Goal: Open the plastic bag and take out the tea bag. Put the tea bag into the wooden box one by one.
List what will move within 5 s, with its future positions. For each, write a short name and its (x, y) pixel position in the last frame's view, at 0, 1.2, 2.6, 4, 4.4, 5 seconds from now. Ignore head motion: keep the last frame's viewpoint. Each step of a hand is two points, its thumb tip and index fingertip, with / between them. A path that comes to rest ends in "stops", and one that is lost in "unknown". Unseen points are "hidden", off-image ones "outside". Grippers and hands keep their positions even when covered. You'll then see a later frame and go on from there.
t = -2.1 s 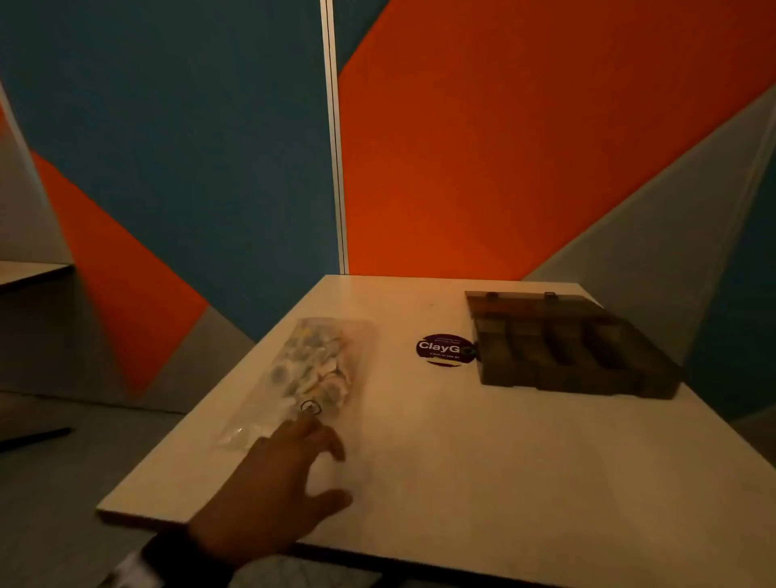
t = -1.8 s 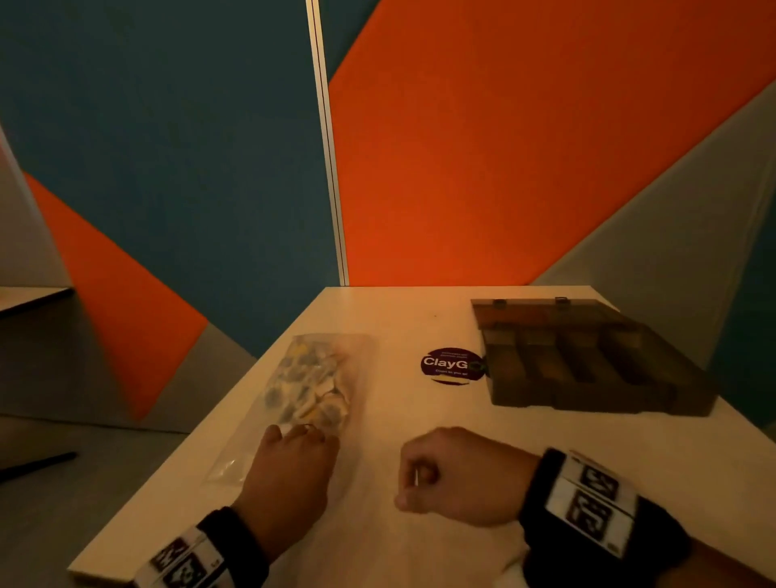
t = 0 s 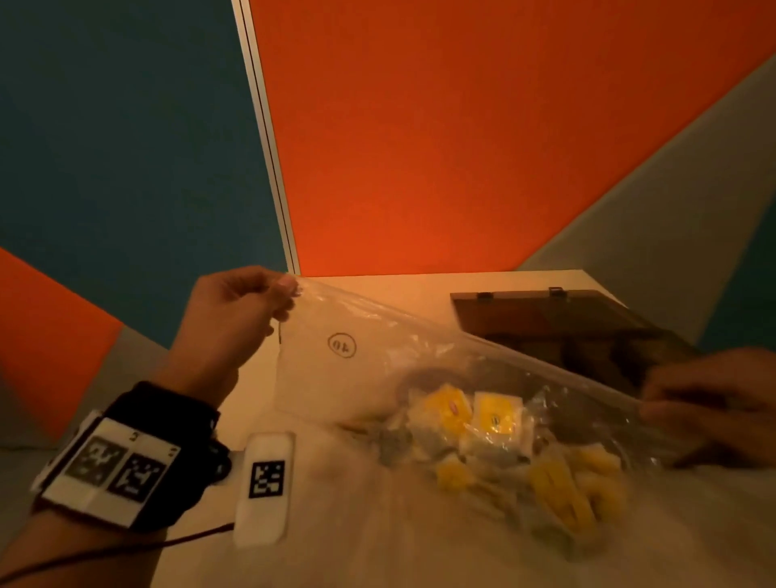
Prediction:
clear plastic zip bag: (461, 424) outside outside outside stops
bunch of yellow-tagged tea bags: hidden hidden hidden (290, 475) (279, 476) (349, 515)
left hand: (291, 276)/(300, 291) (487, 461)/(465, 457) (451, 521)/(421, 451) (291, 467)/(291, 490) (274, 469)/(277, 493) (333, 491)/(338, 510)

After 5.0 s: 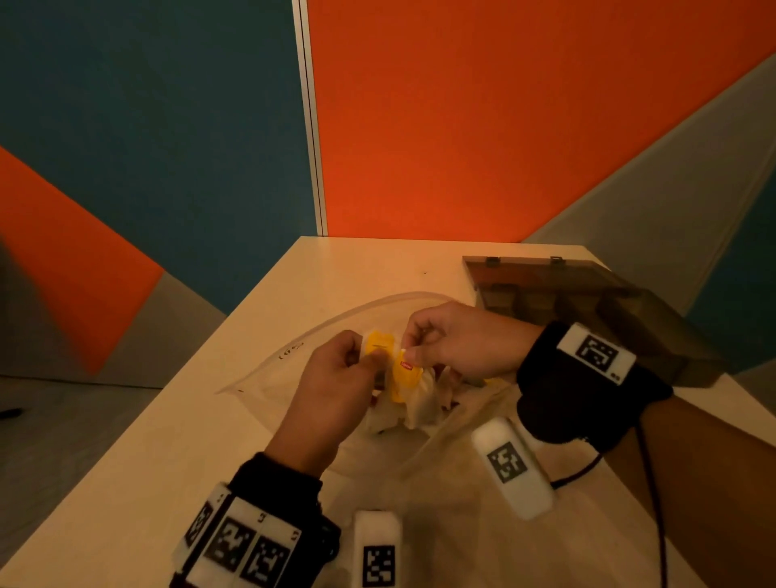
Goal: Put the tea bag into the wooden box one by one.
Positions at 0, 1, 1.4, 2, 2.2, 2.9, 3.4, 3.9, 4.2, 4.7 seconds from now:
bunch of yellow-tagged tea bags: (392, 366) (414, 380) (410, 385) (415, 376) (404, 367) (385, 366) (383, 361) (381, 355) (389, 371) (379, 371)
left hand: (381, 349)/(383, 364) (400, 370)/(414, 377) (392, 369)/(393, 378) (402, 351)/(401, 373) (409, 362)/(398, 382) (380, 355)/(387, 367) (392, 352)/(369, 383) (403, 347)/(382, 379) (380, 361)/(386, 374) (374, 359)/(378, 377)
right hand: (397, 355)/(404, 359) (404, 353)/(408, 356) (408, 360)/(412, 362) (402, 379)/(417, 375) (406, 377)/(405, 360) (424, 361)/(447, 364) (400, 360)/(414, 352) (416, 375)/(387, 359) (419, 353)/(401, 335) (409, 355)/(437, 377)

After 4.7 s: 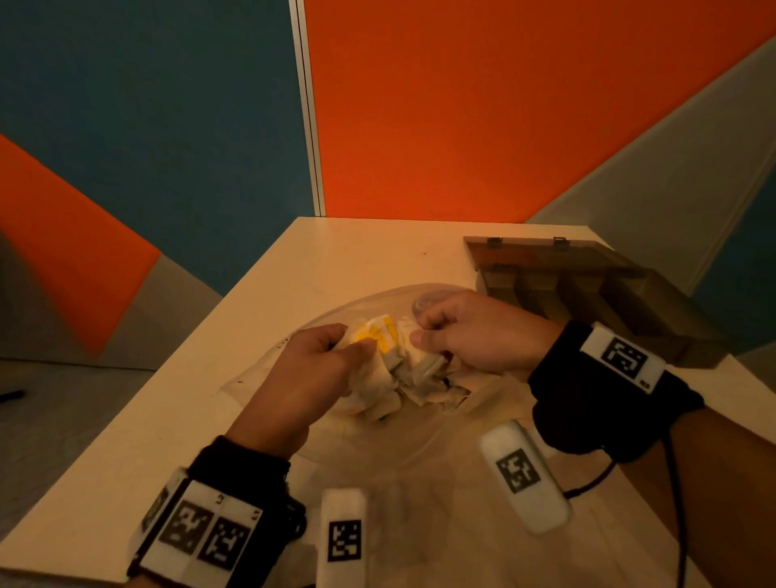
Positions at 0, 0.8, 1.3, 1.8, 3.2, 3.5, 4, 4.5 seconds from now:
bunch of yellow-tagged tea bags: (376, 352) (397, 364) (403, 355) (412, 345) (392, 358) (394, 366) (387, 362) (390, 361)
left hand: (371, 339)/(375, 357) (396, 349)/(393, 372) (381, 329)/(361, 362) (398, 368)/(391, 373) (408, 364)/(395, 366) (397, 360)/(387, 369) (387, 356)/(384, 370) (386, 356)/(384, 369)
right hand: (407, 335)/(436, 357) (391, 345)/(387, 345) (404, 336)/(414, 349) (404, 335)/(424, 347) (395, 354)/(397, 352) (390, 322)/(404, 345) (417, 345)/(420, 369) (397, 317)/(384, 341)

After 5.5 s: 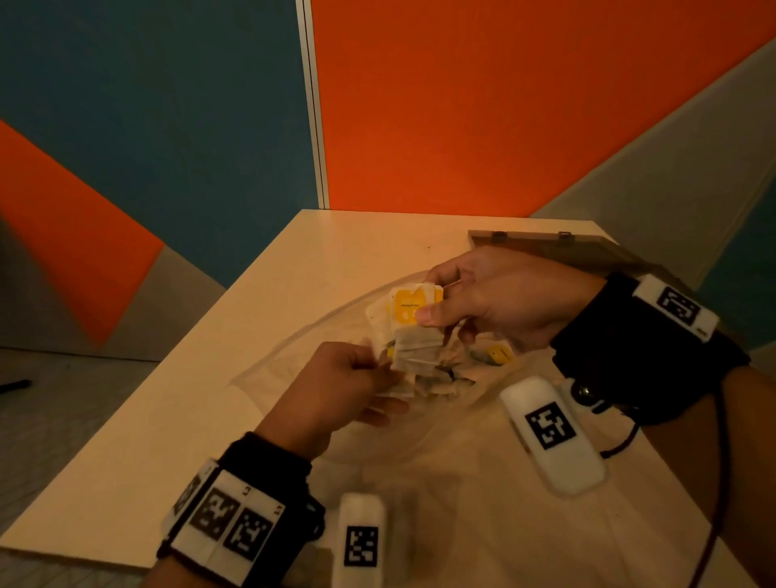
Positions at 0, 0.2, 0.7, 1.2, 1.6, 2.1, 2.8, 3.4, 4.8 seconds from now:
bunch of yellow-tagged tea bags: (410, 325) (407, 350) (407, 360) (411, 345) (406, 347) (443, 330) (516, 262) (506, 276) (506, 276)
left hand: (398, 373)/(411, 375) (391, 351)/(403, 371) (392, 356)/(410, 369) (385, 349)/(415, 353) (408, 346)/(411, 361) (399, 287)/(415, 289) (404, 282)/(398, 196) (421, 254)/(407, 266) (375, 419)/(379, 407)
right hand: (414, 322)/(410, 313) (411, 350)/(412, 353) (402, 348)/(403, 348) (405, 329)/(400, 326) (408, 346)/(401, 323) (444, 321)/(448, 322) (515, 256)/(514, 252) (514, 248)/(518, 240) (405, 348)/(410, 346)

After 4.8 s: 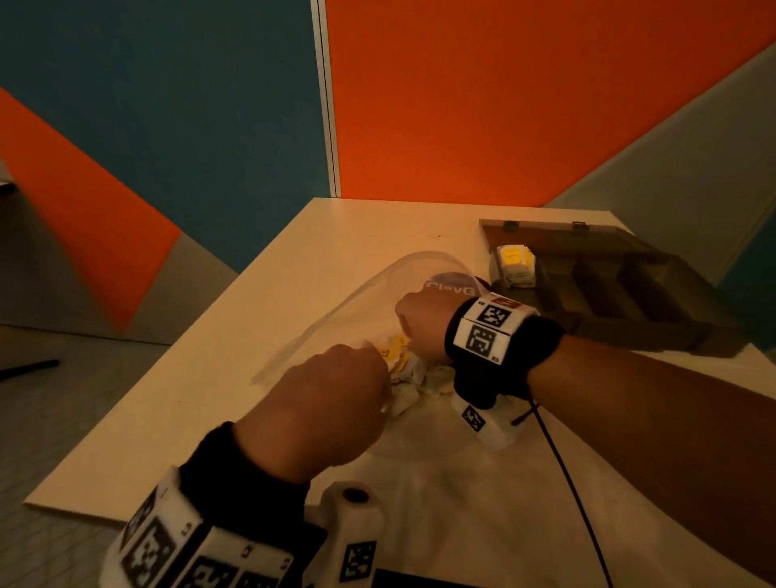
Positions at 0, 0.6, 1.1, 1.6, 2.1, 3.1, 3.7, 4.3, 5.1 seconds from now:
small stack of yellow-tagged tea bags: hidden (379, 346) (397, 348) (385, 338) (396, 342) (398, 334) (402, 344) (413, 341) (426, 334)
left hand: (376, 397)/(382, 386) (363, 366)/(363, 350) (393, 333)/(396, 355) (383, 331)/(393, 335) (400, 339)/(397, 353) (380, 321)/(397, 340) (398, 322)/(409, 345) (410, 333)/(401, 337) (420, 331)/(414, 338)
right hand: (410, 332)/(415, 330) (395, 350)/(379, 348) (402, 356)/(385, 327) (402, 335)/(411, 341) (413, 326)/(421, 338) (416, 331)/(423, 338) (407, 344)/(410, 349) (423, 351)/(419, 350) (422, 335)/(414, 327)

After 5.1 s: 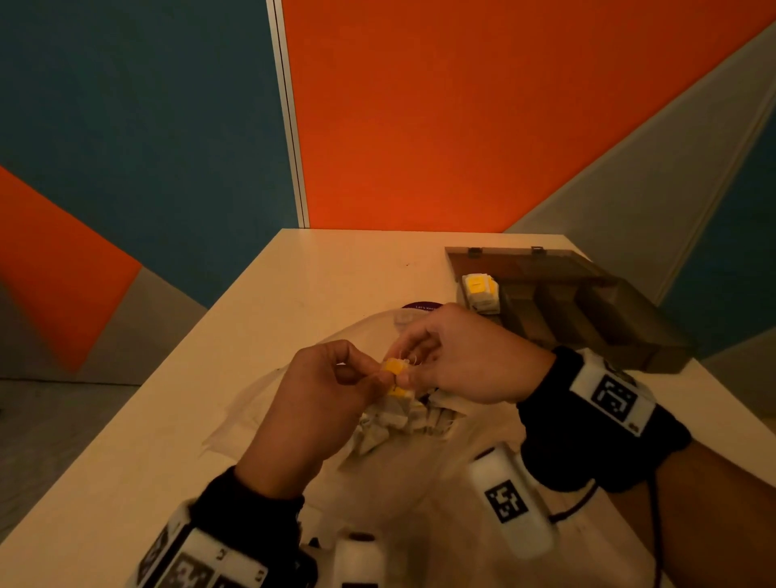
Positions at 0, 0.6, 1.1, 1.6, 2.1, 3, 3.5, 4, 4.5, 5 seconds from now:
small stack of yellow-tagged tea bags: (396, 378) (479, 267) (489, 303) (481, 306) stops
yellow-tagged tea bag: hidden hidden hidden hidden hidden hidden (372, 420) (374, 403) (377, 397) (400, 401)
left hand: (390, 375)/(385, 382) (361, 341)/(366, 329) (350, 360)/(368, 341) (378, 372)/(380, 350) (347, 391)/(381, 362) unknown
right hand: (393, 379)/(385, 370) (487, 259)/(481, 249) (492, 296)/(489, 290) (476, 308)/(485, 294) (425, 269)/(422, 267) (388, 437)/(378, 372) (365, 439)/(356, 405) (385, 408)/(379, 402) (378, 396)/(394, 373) (402, 394)/(385, 374)

